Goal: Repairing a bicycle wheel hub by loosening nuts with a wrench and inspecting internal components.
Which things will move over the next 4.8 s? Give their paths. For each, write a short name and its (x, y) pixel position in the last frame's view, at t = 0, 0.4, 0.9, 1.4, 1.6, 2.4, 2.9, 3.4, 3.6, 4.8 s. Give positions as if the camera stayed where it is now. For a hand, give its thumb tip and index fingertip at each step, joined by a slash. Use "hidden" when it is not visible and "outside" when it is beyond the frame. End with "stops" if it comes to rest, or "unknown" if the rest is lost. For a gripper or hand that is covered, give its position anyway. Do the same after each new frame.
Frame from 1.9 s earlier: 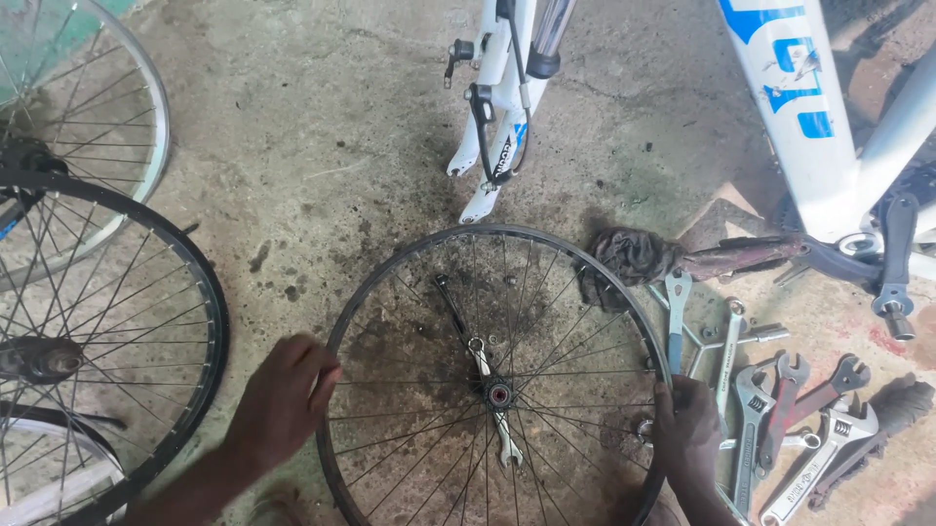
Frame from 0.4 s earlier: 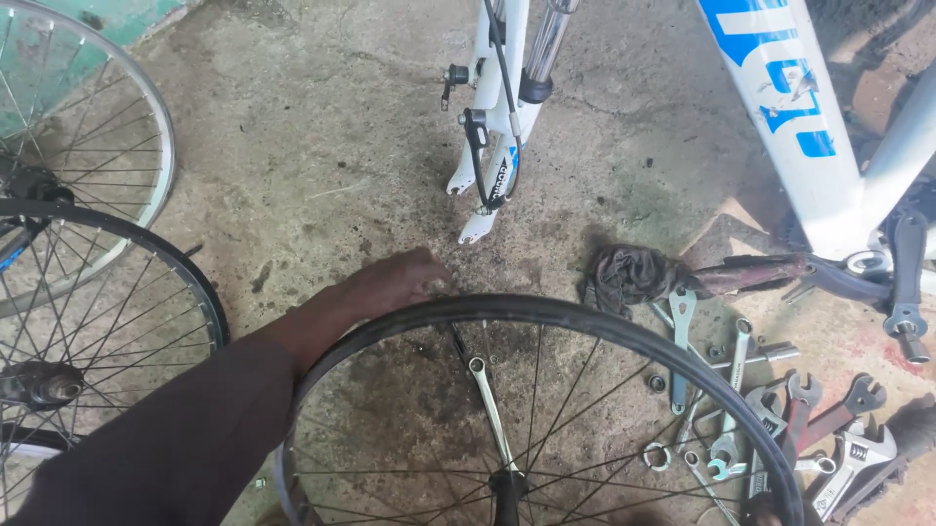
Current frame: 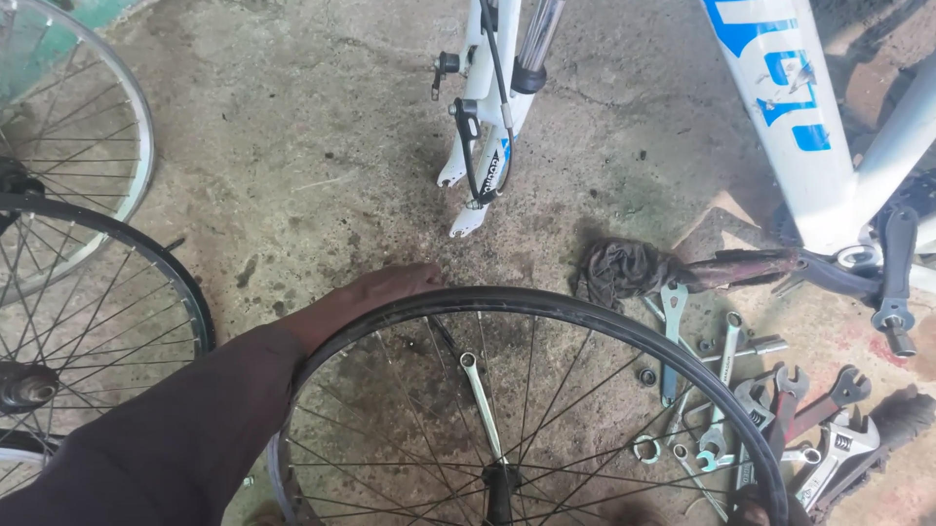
black spoked bicycle wheel without tire: (500, 482) (498, 450) (483, 418) (475, 415) stops
dark metal hub axle: (443, 333) (308, 282) (304, 337) (263, 333) (242, 329) hidden hidden hidden hidden hidden
dark greasy rag: (658, 272) (658, 272) (658, 272) (658, 272) (658, 272) outside hidden outside outside hidden
left hand: (450, 284)/(428, 294) (303, 305)/(306, 298) (289, 352)/(301, 353) (253, 366)/(252, 354) (228, 362)/(234, 352) unknown
right hand: (768, 498)/(754, 487) (701, 424)/(689, 437) (652, 376)/(644, 396) (731, 328)/(760, 323) (744, 305)/(742, 312) unknown

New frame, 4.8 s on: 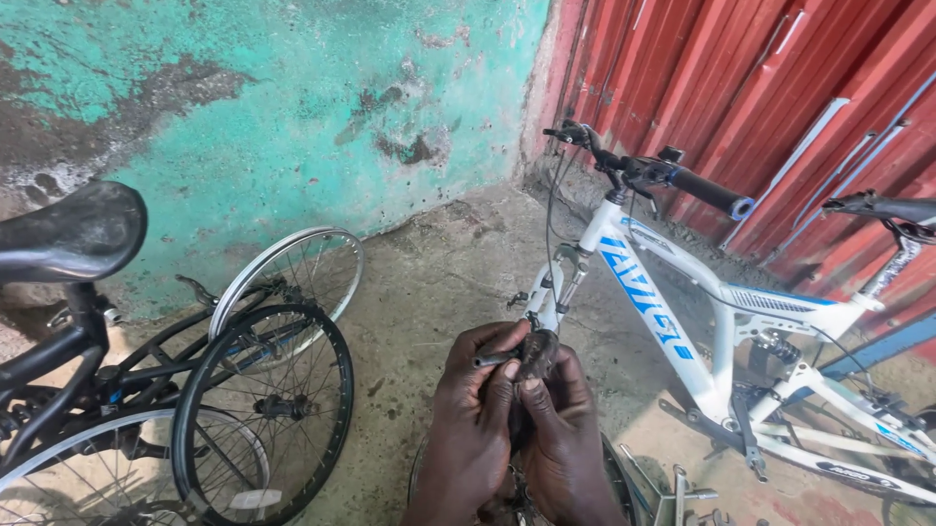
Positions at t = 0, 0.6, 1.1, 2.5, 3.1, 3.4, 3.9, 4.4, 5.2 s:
dark metal hub axle: (500, 357) (525, 388) (513, 409) (544, 431) (521, 426) (541, 407) (517, 420) (532, 413) (594, 384)
dark greasy rag: (535, 365) (566, 382) (546, 415) (564, 419) (517, 477) (517, 477) (649, 411) (710, 417) (673, 458)
left hand: (514, 370)/(527, 331) (546, 394)/(555, 380) (530, 418)/(536, 403) (525, 408)/(555, 388) (497, 396)/(474, 356) (514, 398)/(497, 365) (499, 385)/(501, 380) (510, 381)/(530, 387) (512, 458)/(501, 447)
right hand: (525, 386)/(531, 356) (563, 380)/(568, 377) (556, 401)/(557, 391) (577, 371)/(570, 380) (495, 446)/(503, 462) (520, 420)/(510, 425) (705, 332)/(706, 332) (686, 387)/(714, 356) (599, 396)/(595, 374)

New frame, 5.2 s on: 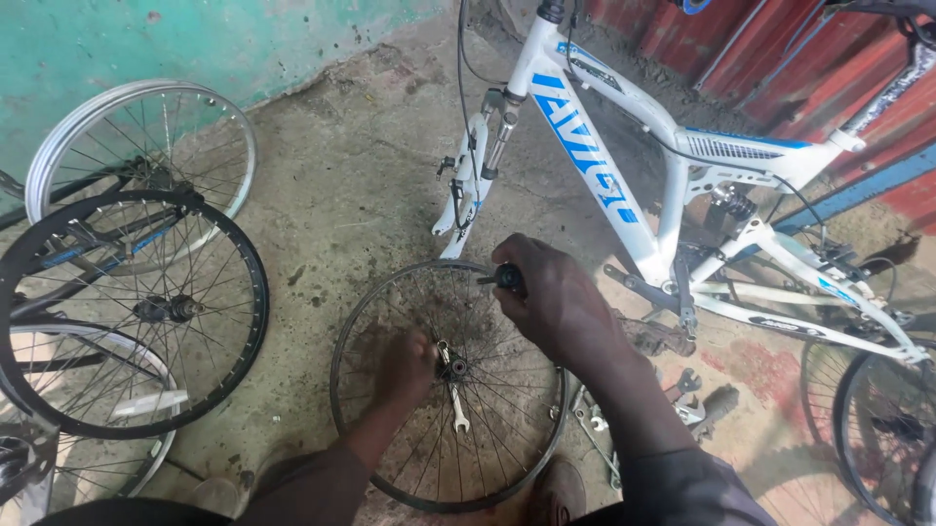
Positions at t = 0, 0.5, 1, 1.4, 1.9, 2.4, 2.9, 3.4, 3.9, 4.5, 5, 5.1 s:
black spoked bicycle wheel without tire: (455, 368) (458, 376) (382, 341) (356, 315) (394, 280) (402, 289) (403, 296) (392, 304) (393, 308) (399, 316) (400, 301) (398, 287)
dark metal hub axle: (499, 278) (557, 245) (595, 233) (550, 250) (500, 276) (428, 307) (418, 316) (403, 315) (411, 314) (406, 316) (405, 306) (406, 290)
left hand: (435, 350)/(425, 340) (443, 393)/(443, 373) (374, 361)/(360, 351) (361, 346)/(334, 330) (379, 317)/(360, 297) (384, 329)/(364, 304) (385, 336)/(363, 314) (383, 342)/(359, 316) (380, 346)/(352, 316) (389, 350)/(364, 318) (372, 337)/(362, 310) (377, 332)/(359, 299)
right hand: (503, 291)/(500, 264) (554, 268)/(559, 234) (591, 252)/(601, 225) (557, 272)/(571, 216) (524, 319)/(543, 248) (437, 346)/(444, 295) (417, 348)/(417, 299) (396, 345)/(407, 305) (405, 343)/(415, 302) (415, 339)/(414, 314) (419, 333)/(429, 277) (524, 279)/(536, 240)

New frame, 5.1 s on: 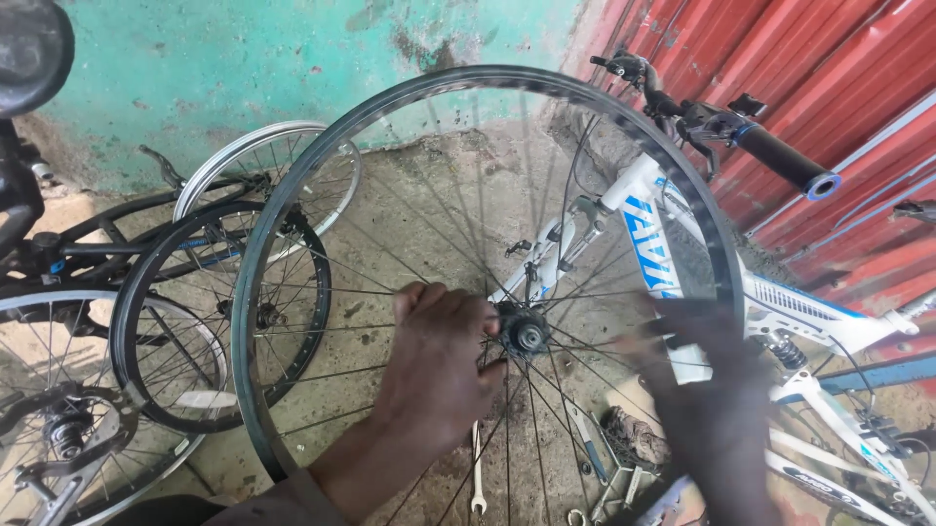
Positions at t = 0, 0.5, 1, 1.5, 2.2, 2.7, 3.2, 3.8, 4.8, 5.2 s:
black spoked bicycle wheel without tire: (521, 333) (515, 317) (511, 300) (521, 322) (513, 327) (511, 326) (510, 334) (482, 339) (480, 331) (473, 324)
dark metal hub axle: (528, 338) (492, 297) (478, 289) (489, 309) (480, 319) (477, 317) (474, 328) hidden hidden hidden
left hand: (491, 369)/(488, 336) (479, 277)/(495, 311) (462, 277)/(468, 296) (482, 302)/(475, 307) (467, 317)/(465, 316) (465, 313)/(463, 337) (461, 322)/(461, 339) (473, 342)/(468, 354) (454, 318)/(461, 321) (447, 312)/(450, 313)
right hand: (638, 352)/(660, 320) (633, 371)/(620, 358) (535, 371)/(502, 359) (509, 372)/(483, 376) (511, 369)/(489, 386) (506, 376)/(492, 389) (507, 379)/(502, 375) (485, 395)/(494, 418) (545, 385)/(533, 345) (509, 398)/(510, 356)

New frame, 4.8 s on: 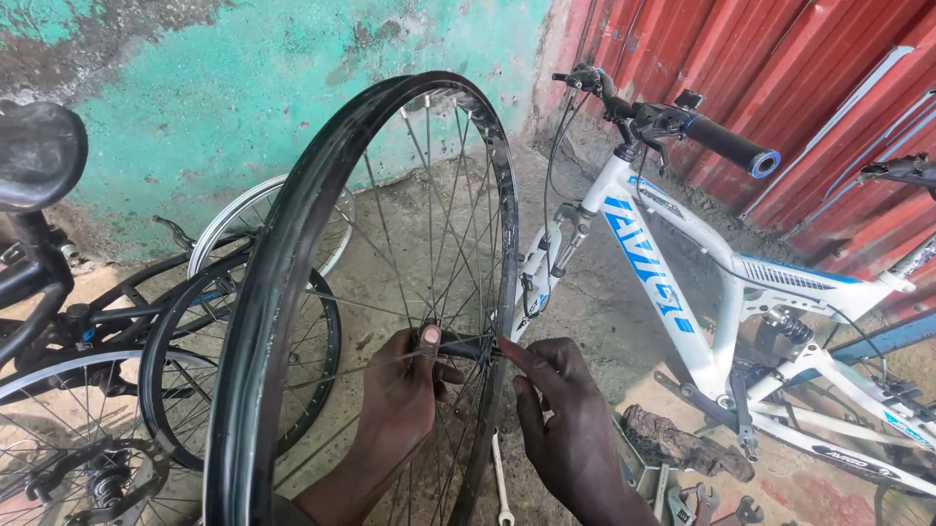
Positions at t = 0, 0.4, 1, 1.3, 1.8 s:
right hand: (520, 389)/(505, 353) (488, 405)/(489, 366) (499, 390)/(493, 346) (504, 390)/(498, 344) (492, 409)/(499, 350)

